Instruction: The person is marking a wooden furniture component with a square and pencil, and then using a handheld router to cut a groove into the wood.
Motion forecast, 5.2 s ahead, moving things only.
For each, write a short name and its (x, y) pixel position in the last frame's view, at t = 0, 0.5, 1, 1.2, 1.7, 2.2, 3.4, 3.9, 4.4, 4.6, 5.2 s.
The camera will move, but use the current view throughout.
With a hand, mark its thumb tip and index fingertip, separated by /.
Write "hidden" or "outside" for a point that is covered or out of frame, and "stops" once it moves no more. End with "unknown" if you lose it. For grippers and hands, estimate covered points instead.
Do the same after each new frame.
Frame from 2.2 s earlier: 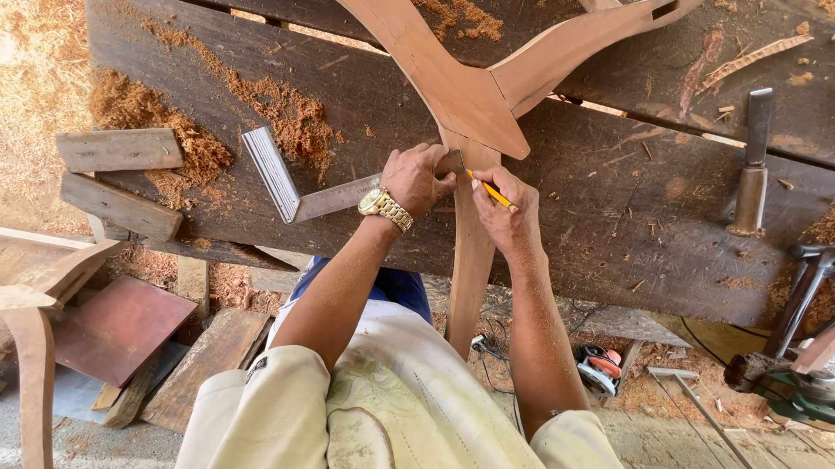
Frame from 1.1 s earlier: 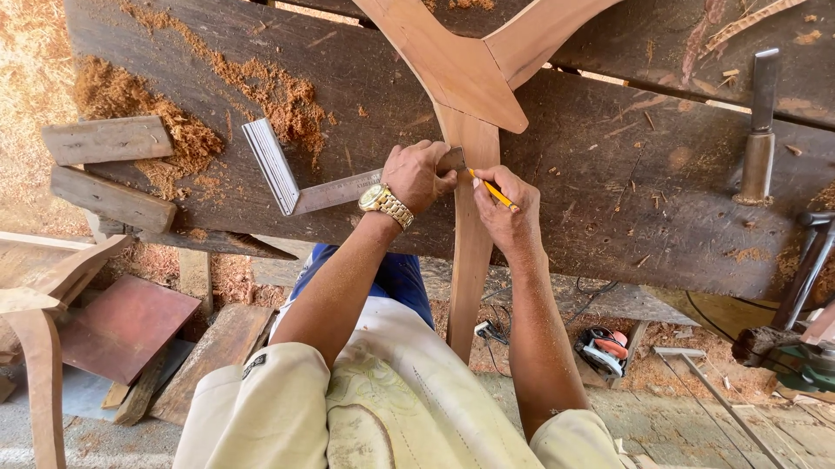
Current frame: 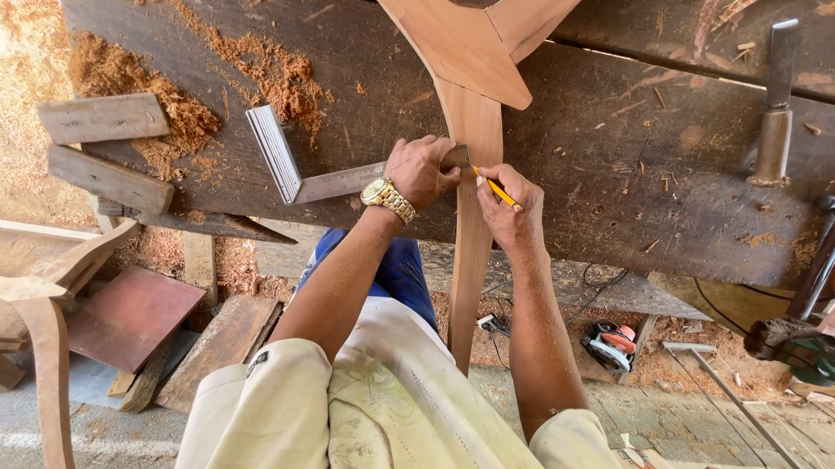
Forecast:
metal try square: (314, 189) (317, 196) (318, 198) (317, 198) (318, 205) (320, 216) (325, 250) (326, 262) (327, 278) (328, 283) (329, 297)
yellow pencil: (498, 190) (498, 202) (497, 217) (496, 221) (495, 235) (492, 251) (489, 287) (488, 302) (487, 316) (486, 323) (484, 336)
left hand: (456, 173)/(453, 155) (458, 186)/(455, 166) (458, 195)/(457, 175) (458, 199)/(454, 181) (459, 212)/(452, 196) (462, 229)/(455, 211) (458, 264)/(452, 247) (453, 275)/(451, 260) (450, 289)/(454, 271) (450, 295)/(453, 278) (452, 310)/(449, 295)
right hand: (484, 179)/(485, 174) (485, 190)/(484, 186) (483, 203)/(484, 198) (482, 206)/(483, 203) (482, 221)/(481, 215) (480, 237)/(480, 232) (479, 274)/(478, 270) (476, 288)/(476, 285) (475, 303)/(474, 301) (475, 309)/(473, 307) (473, 323)/(471, 318)

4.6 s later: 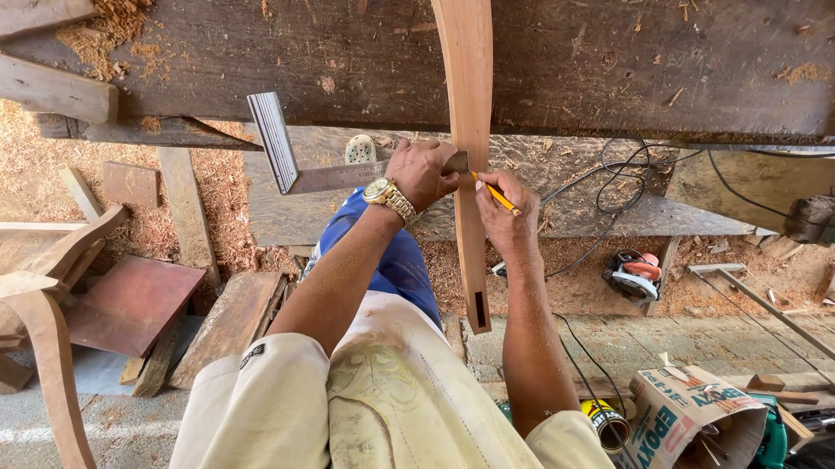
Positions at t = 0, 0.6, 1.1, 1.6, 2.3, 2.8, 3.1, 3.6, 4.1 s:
metal try square: (312, 180) (316, 198) (320, 217) (324, 230) (330, 251) (332, 262) (336, 273) (344, 289) (352, 299)
yellow pencil: (498, 197) (498, 215) (497, 233) (497, 245) (499, 264) (500, 275) (501, 283) (505, 297) (510, 304)
left hand: (453, 177)/(454, 159) (458, 197)/(453, 181) (461, 216)/(455, 198) (466, 230)/(455, 210) (461, 245)/(456, 233) (461, 255)/(457, 243) (462, 263)/(456, 251) (464, 275)/(464, 264) (472, 282)/(465, 272)
right hand: (483, 183)/(481, 180) (483, 202)/(481, 197) (483, 221)/(482, 215) (484, 234)/(483, 230) (486, 253)/(485, 248) (487, 263)/(486, 257) (487, 271)/(486, 266) (490, 283)/(490, 280) (495, 290)/(496, 286)

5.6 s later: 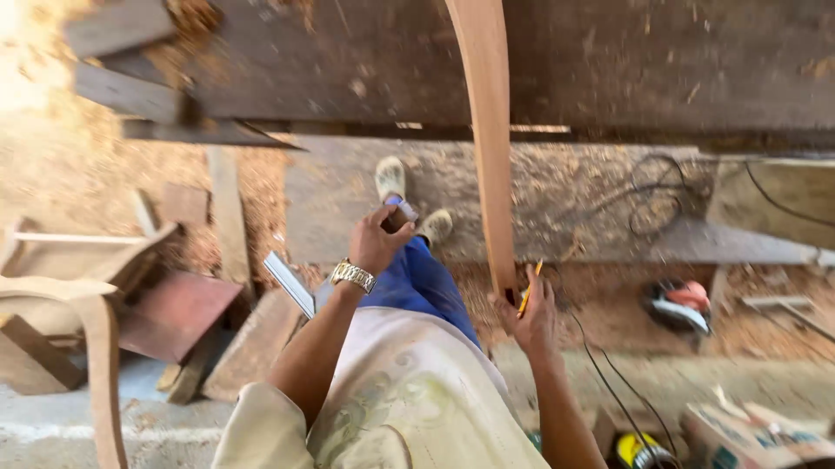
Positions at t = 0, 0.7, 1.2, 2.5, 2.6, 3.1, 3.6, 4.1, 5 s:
metal try square: (298, 289) (301, 194) (518, 2) outside outside outside outside stops
yellow pencil: (530, 289) (633, 168) (641, 247) (590, 248) (581, 251) (572, 255) (585, 253) (648, 216) (672, 176)
curved wooden chair frame: (485, 72) outside outside stops
left hand: (410, 225)/(397, 209) (434, 155)/(426, 152) outside (684, 119)/(699, 101) (681, 121)/(696, 104) (682, 122)/(692, 109) (674, 123)/(690, 110) (669, 125)/(684, 111) (665, 122)/(680, 112)
right hand: (496, 292)/(529, 264) (621, 165)/(648, 141) (664, 228)/(645, 226) (597, 233)/(573, 234) (588, 236)/(565, 235) (580, 240)/(556, 240) (593, 239)/(567, 240) (682, 218)/(647, 206) (684, 161)/(687, 157)

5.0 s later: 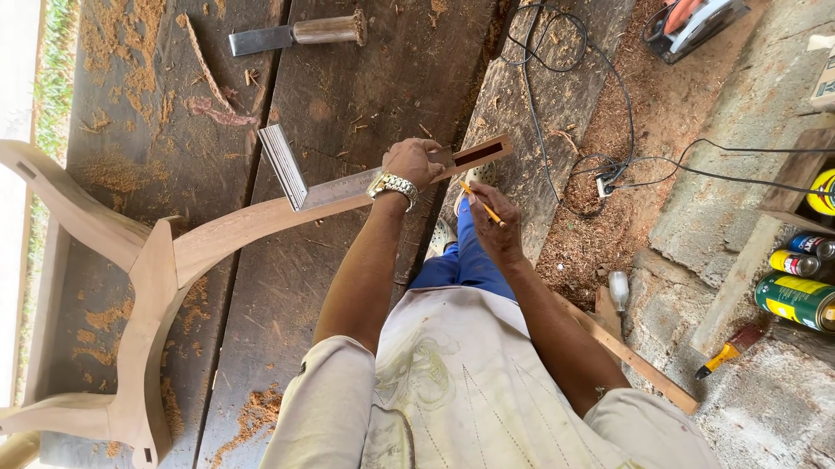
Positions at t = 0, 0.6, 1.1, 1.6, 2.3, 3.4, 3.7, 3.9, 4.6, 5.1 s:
metal try square: (321, 194) (320, 194) (320, 194) (320, 194) (321, 192) (425, 151) (426, 134) stops
yellow pencil: (484, 206) (473, 203) (472, 199) (472, 198) (471, 194) (475, 191) (476, 180) (477, 179) (491, 186) (479, 185)
left hand: (442, 171)/(438, 150) (440, 172)/(438, 150) (442, 173)/(440, 152) (440, 172)/(440, 151) (442, 172)/(440, 151) (431, 166)/(419, 114) (430, 217)/(443, 168) stops
right hand: (474, 197)/(473, 184) (464, 195)/(463, 182) (461, 191)/(460, 179) (463, 191)/(461, 178) (461, 187)/(460, 178) (450, 194)/(445, 193) (450, 179)/(448, 186) (449, 178)/(445, 183) (493, 171)/(480, 178) (469, 178)/(466, 171)

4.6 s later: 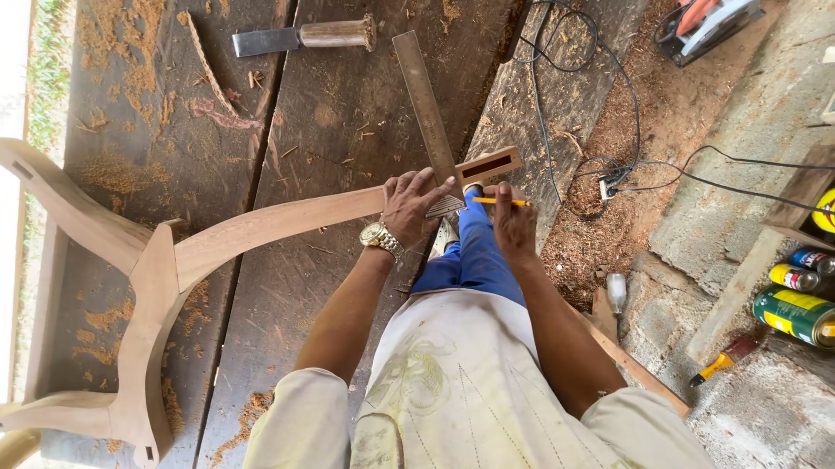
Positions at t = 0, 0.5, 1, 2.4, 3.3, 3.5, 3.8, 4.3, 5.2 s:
metal try square: (437, 146) (437, 144) (437, 145) (428, 152) (439, 233) (466, 213) (475, 196) (482, 190) (484, 192)
yellow pencil: (500, 201) (489, 201) (489, 202) (523, 235) (555, 195) (562, 187) (549, 251) (515, 232) (508, 208)
left hand: (438, 225)/(455, 182) (437, 223)/(453, 181) (436, 222)/(453, 181) (428, 226)/(439, 186) (410, 245)/(403, 246) (454, 220)/(449, 217) (466, 205)/(463, 199) (474, 198)/(468, 193) (474, 201)/(472, 194)
right hand: (503, 187)/(489, 192) (479, 194)/(475, 186) (477, 197)/(472, 186) (508, 224)/(504, 216) (535, 169)/(529, 167) (551, 177)/(564, 169) (550, 239)/(541, 241) (517, 243)/(511, 236) (520, 225)/(512, 217)

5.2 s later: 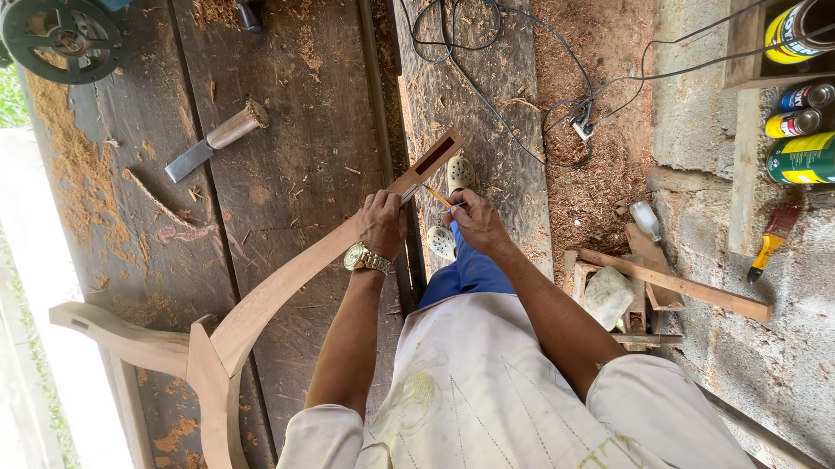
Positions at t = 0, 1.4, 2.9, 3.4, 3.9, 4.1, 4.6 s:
metal try square: (408, 194) (409, 194) (342, 333) (336, 330) (333, 310) stops
left hand: (403, 206)/(399, 201) (404, 206)/(399, 202) (339, 370)/(343, 365) (337, 368)/(342, 366) (346, 348)/(349, 344) (355, 346)/(356, 342) (347, 334)/(354, 329)

